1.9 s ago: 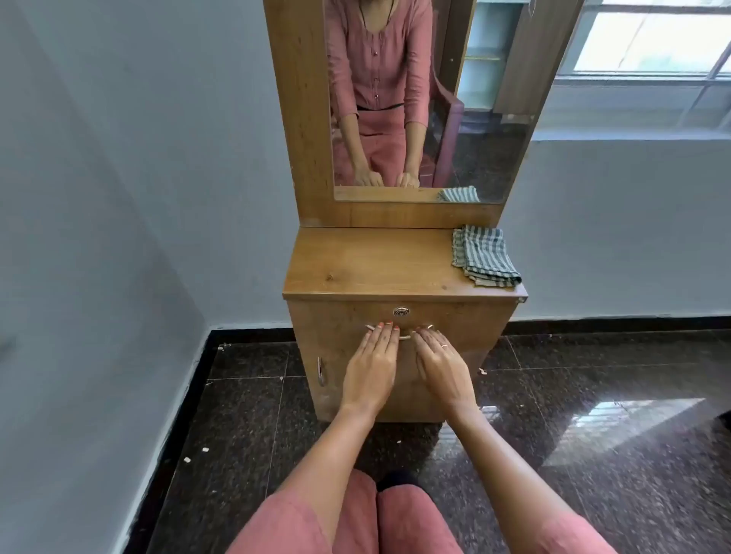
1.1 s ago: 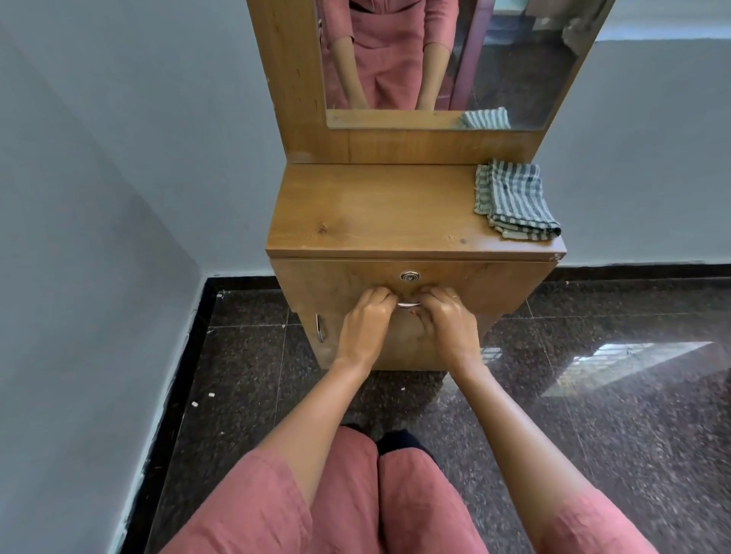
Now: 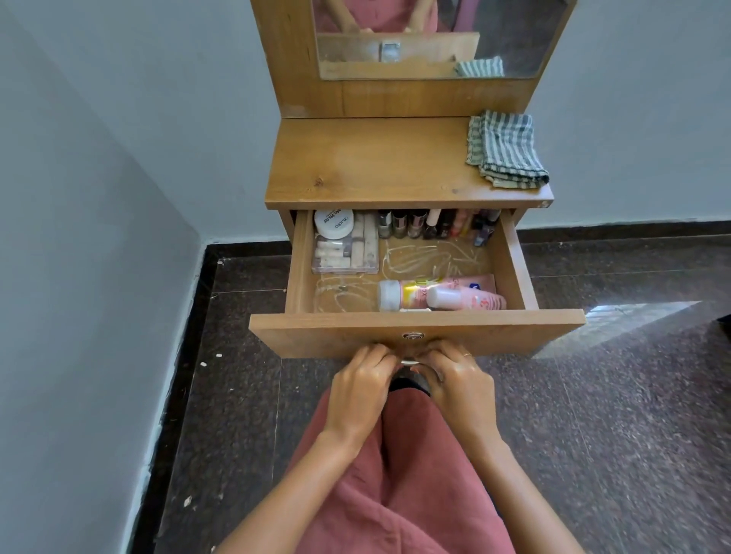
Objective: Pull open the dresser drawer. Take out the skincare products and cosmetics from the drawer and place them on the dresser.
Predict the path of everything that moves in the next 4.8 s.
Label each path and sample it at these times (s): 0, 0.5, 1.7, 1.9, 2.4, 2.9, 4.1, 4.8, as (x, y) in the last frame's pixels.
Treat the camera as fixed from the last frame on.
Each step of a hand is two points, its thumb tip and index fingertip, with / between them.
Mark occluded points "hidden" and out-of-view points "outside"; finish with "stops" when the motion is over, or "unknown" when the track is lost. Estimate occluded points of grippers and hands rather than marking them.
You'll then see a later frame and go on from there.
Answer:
wooden dresser drawer: (411, 295) (412, 306) (411, 317) stops
pink Vaseline lotion tube: (427, 292) (427, 292) (427, 292) (427, 292) (431, 342) (428, 338) (401, 115) (404, 121)
pink bottle with white cap: (466, 299) (466, 299) (466, 299) (466, 299) (467, 354) (468, 349) (452, 83) (419, 99)
left hand: (393, 364)/(394, 370) (396, 412)/(400, 415) (420, 389)/(426, 381) (400, 337)/(406, 318) (403, 358)/(396, 328) (403, 345)/(398, 328) (363, 105)/(351, 120) (371, 108)/(358, 118)
right hand: (415, 369)/(418, 367) (424, 410)/(421, 411) (441, 391)/(437, 386) (468, 337)/(460, 330) (476, 361)/(464, 334) (472, 359)/(473, 342) (443, 116)/(462, 72) (427, 120)/(421, 88)

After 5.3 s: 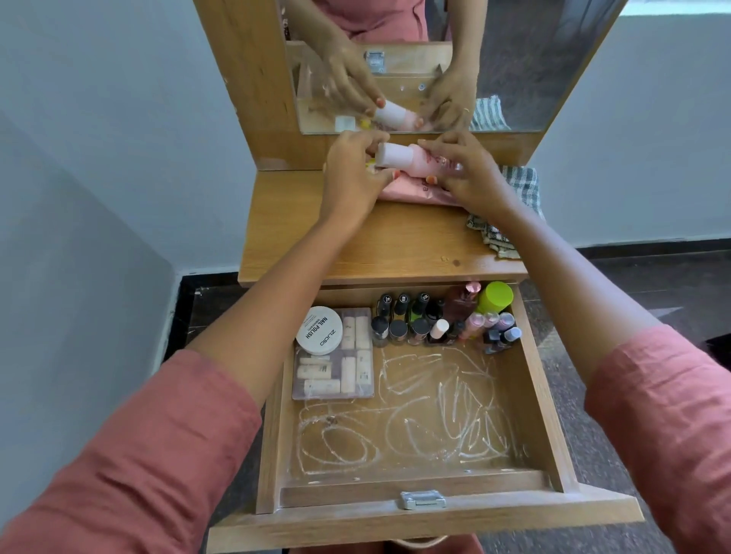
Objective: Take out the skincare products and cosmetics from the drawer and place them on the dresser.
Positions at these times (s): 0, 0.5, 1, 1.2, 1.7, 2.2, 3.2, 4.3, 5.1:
pale nail polish with silver cap: (380, 331) (380, 331) (380, 331) (380, 331) (380, 331) (378, 329) (351, 223) (346, 200) (346, 199)
beige nail polish with silver cap: (399, 332) (399, 332) (399, 332) (399, 332) (399, 332) (396, 333) (390, 225) (368, 200) (367, 194)
left hand: (392, 167)/(384, 131) (378, 155)/(392, 137) (370, 170)/(382, 140) (379, 198)/(388, 170) (367, 317)/(381, 306) (381, 330)/(377, 309) (357, 218)/(355, 196) (346, 186)/(340, 155) (416, 337)/(423, 313)
right hand: (434, 178)/(422, 142) (437, 168)/(440, 136) (452, 177)/(446, 149) (448, 196)/(448, 181) (419, 306)/(413, 298) (401, 335)/(395, 321) (387, 223)/(390, 199) (380, 191)/(378, 159) (443, 335)/(433, 313)

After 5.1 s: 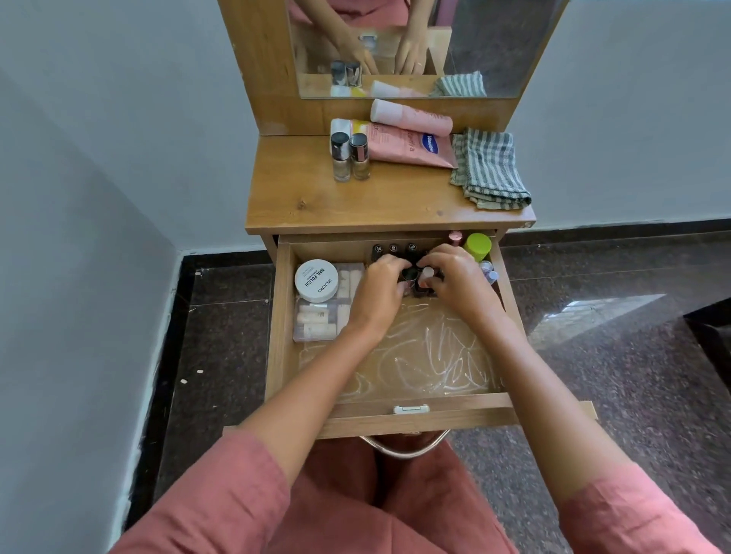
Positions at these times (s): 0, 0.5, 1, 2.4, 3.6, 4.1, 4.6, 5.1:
mauve nail polish with silver cap: (408, 280) (409, 277) (402, 187) (381, 149) stops
dark nail polish with white cap: (425, 280) (425, 279) (422, 194) (399, 150) stops
maroon nail polish with black cap: (438, 280) (438, 280) (438, 280) (438, 280) (439, 266) (434, 180) (418, 155) (414, 159)
pink lip balm with red cap: (454, 276) (454, 276) (454, 276) (454, 276) (455, 267) (460, 182) (434, 154) (432, 154)
left hand: (404, 282)/(410, 262) (412, 278)/(414, 261) (410, 181)/(411, 161) (415, 171)/(415, 150) (441, 263)/(441, 254) (439, 162)/(439, 156) (423, 130)/(423, 118) (415, 131)/(420, 118)
right hand: (429, 281)/(420, 263) (435, 275)/(421, 264) (440, 175)/(425, 162) (439, 172)/(429, 158) (464, 261)/(451, 244) (477, 167)/(466, 151) (447, 136)/(437, 122) (444, 141)/(436, 120)

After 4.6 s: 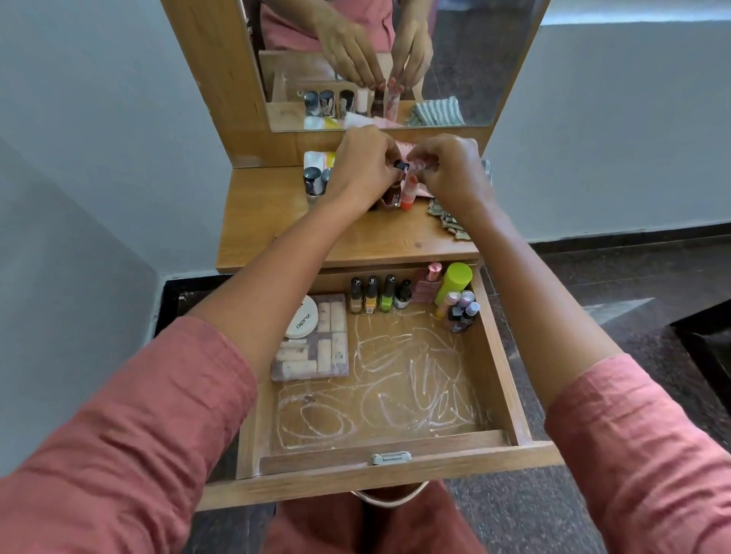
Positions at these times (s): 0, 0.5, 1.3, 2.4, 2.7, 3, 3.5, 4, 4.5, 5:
small clear vial with black cap: (455, 318) (455, 318) (455, 318) (435, 312) (399, 268) (346, 220) (314, 212) stops
small blue spray bottle: (466, 318) (466, 318) (466, 318) (456, 315) (418, 269) (368, 221) (335, 206) stops
left hand: (397, 164)/(397, 151) (390, 164)/(394, 149) (441, 287)/(448, 277) (441, 306)/(438, 293) (405, 258)/(405, 244) (347, 208)/(346, 188) (311, 195)/(311, 179) (308, 192)/(309, 173) (319, 205)/(325, 190) (409, 288)/(411, 274)
right hand: (423, 168)/(411, 154) (419, 172)/(410, 151) (474, 273)/(465, 267) (469, 304)/(462, 291) (432, 249)/(426, 233) (381, 198)/(373, 184) (348, 177)/(332, 168) (341, 178)/(329, 161) (374, 201)/(362, 186) (460, 271)/(447, 262)

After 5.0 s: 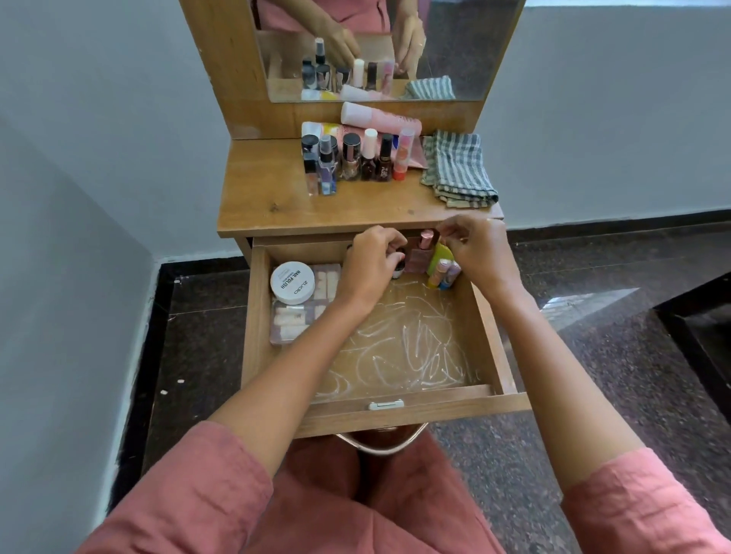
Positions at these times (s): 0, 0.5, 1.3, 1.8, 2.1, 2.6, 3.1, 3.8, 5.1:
lip balm with yellow cap: (440, 272) (441, 270) (429, 229) (362, 168) (346, 172) (343, 170) (344, 164) stops
lip balm with blue cap: (451, 275) (454, 272) (444, 232) (375, 172) (360, 171) stops
tan nail polish with tall black cap: (352, 264) (352, 264) (352, 264) (352, 264) (352, 264) (352, 264) (352, 264) (352, 263) (375, 215)
orange nail polish with tall black cap: (366, 263) (366, 263) (366, 263) (366, 263) (366, 263) (366, 263) (366, 263) (366, 263) (398, 213)
left hand: (402, 252)/(404, 239) (444, 267)/(438, 258) (436, 221)/(433, 209) (369, 150)/(365, 137) (353, 142)/(345, 133) (347, 145)/(339, 129) (354, 146)/(353, 126) (352, 253)/(356, 233) (383, 182)/(388, 166)
right hand: (450, 236)/(438, 228) (465, 264)/(461, 254) (448, 225)/(446, 210) (384, 157)/(380, 144) (368, 156)/(363, 142) (364, 157)/(360, 133) (388, 156)/(382, 137) (385, 249)/(378, 231) (410, 190)/(400, 169)

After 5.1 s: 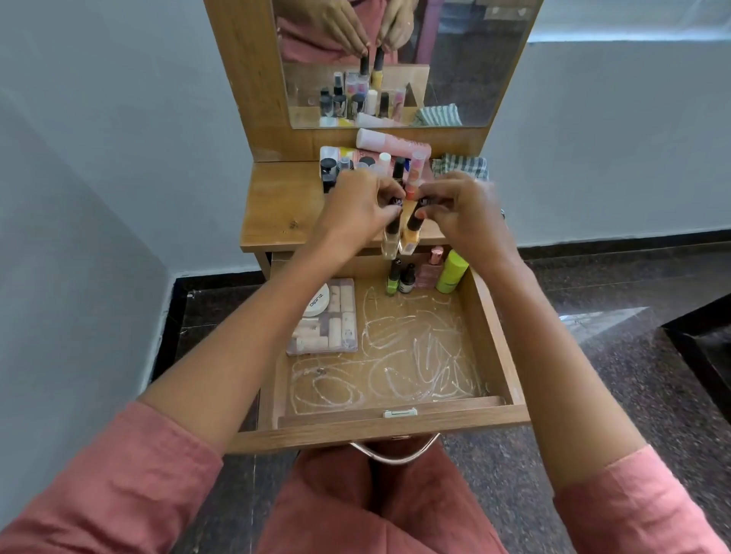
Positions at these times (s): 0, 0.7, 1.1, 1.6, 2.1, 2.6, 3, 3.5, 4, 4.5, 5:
tan nail polish with tall black cap: (392, 232) (392, 188) stops
orange nail polish with tall black cap: (412, 230) (408, 189) stops
green nail polish with tall black cap: (393, 278) (393, 278) (393, 278) (393, 278) (399, 268) (396, 270) (409, 261) (424, 208) (426, 197) stops
black and white nail polish bottle: (408, 279) (408, 279) (408, 279) (408, 279) (407, 279) (407, 282) (424, 266) (442, 204) (437, 197) stops
left hand: (399, 201)/(402, 187) (398, 161)/(402, 146) (395, 163)/(399, 143) (415, 219)/(420, 208) (399, 270)/(407, 253) (399, 266)/(400, 258) (416, 245)/(417, 231) (435, 179)/(437, 169) (435, 163)/(435, 153) (432, 161)/(437, 148) (417, 247)/(427, 239)
right hand: (423, 209)/(414, 189) (416, 172)/(408, 156) (413, 172)/(407, 151) (432, 221)/(421, 212) (416, 266)/(408, 259) (416, 270)/(410, 269) (436, 250)/(424, 238) (458, 185)/(443, 169) (448, 179)/(439, 166) (444, 187)/(441, 163) (465, 238)/(461, 225)

